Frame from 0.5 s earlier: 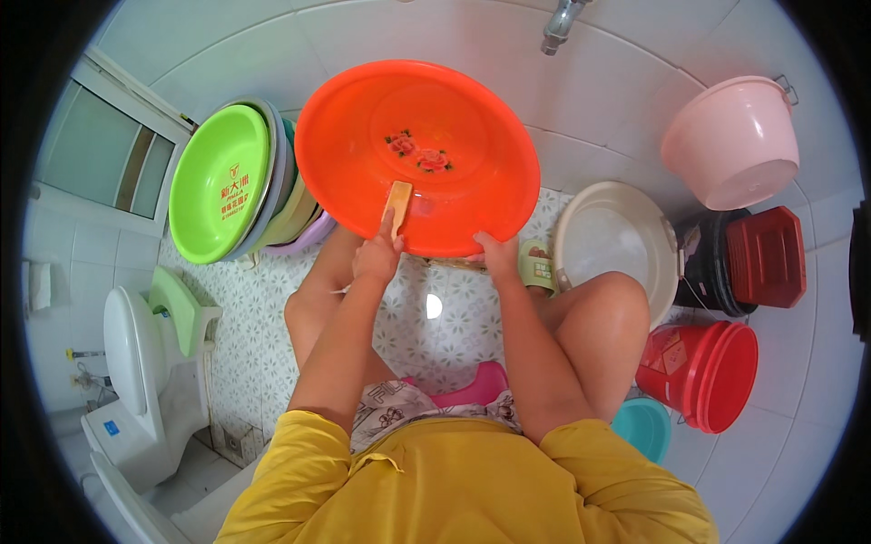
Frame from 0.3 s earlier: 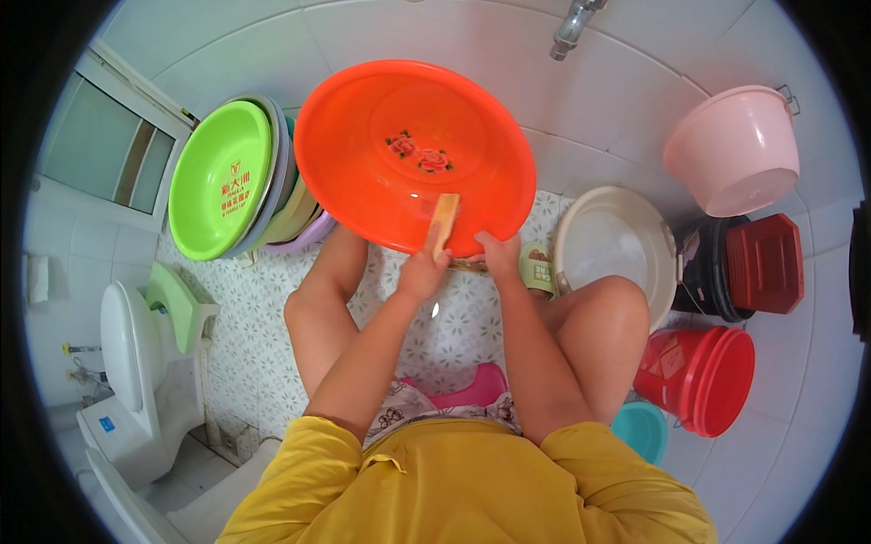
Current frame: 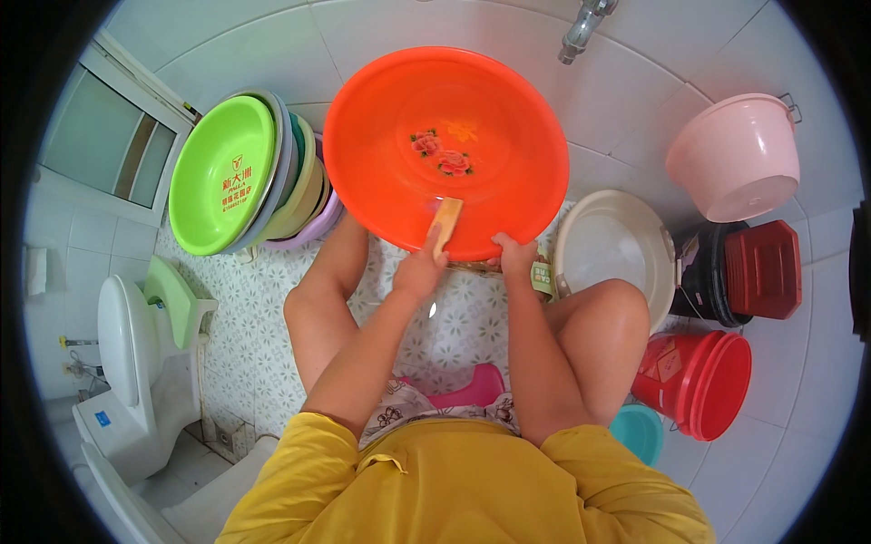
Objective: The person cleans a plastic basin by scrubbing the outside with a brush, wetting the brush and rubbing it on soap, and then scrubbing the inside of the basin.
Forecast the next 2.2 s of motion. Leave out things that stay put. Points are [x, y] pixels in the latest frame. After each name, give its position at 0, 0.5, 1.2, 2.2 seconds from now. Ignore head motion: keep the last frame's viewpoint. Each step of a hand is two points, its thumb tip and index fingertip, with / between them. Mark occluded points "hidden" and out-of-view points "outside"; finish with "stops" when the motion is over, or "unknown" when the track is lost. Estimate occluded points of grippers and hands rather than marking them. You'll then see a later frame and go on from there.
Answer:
orange plastic basin with rose print: [445, 154] [426, 160] [430, 160] [434, 167]
wooden scrub brush: [444, 226] [459, 240] [446, 250] [435, 252]
left hand: [446, 256]/[435, 224] [457, 271]/[443, 239] [447, 282]/[437, 249] [438, 287]/[423, 251]

